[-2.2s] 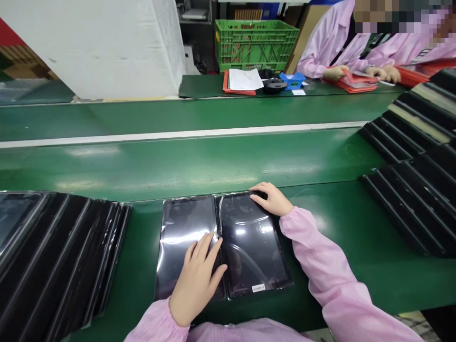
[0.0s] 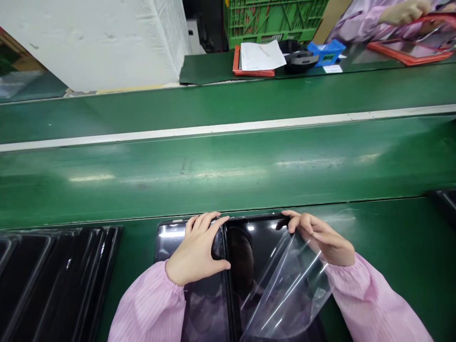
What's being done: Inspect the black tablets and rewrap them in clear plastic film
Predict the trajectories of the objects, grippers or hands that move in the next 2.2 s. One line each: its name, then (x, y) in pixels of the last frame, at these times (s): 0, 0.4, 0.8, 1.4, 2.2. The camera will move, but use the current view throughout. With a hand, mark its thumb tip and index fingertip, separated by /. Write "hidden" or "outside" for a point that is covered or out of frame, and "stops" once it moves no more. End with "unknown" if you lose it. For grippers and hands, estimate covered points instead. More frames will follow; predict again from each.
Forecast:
clear plastic film sheet: (285, 290) (269, 293) (248, 290) (246, 318) (206, 240)
left hand: (225, 259)/(229, 219) (220, 231)/(228, 220) (219, 261)/(226, 220) (228, 243)/(225, 222) (229, 242)/(225, 219)
right hand: (310, 231)/(310, 236) (293, 250)/(299, 254) (292, 312)/(290, 318) (254, 298)/(231, 293) (277, 220)/(266, 204)

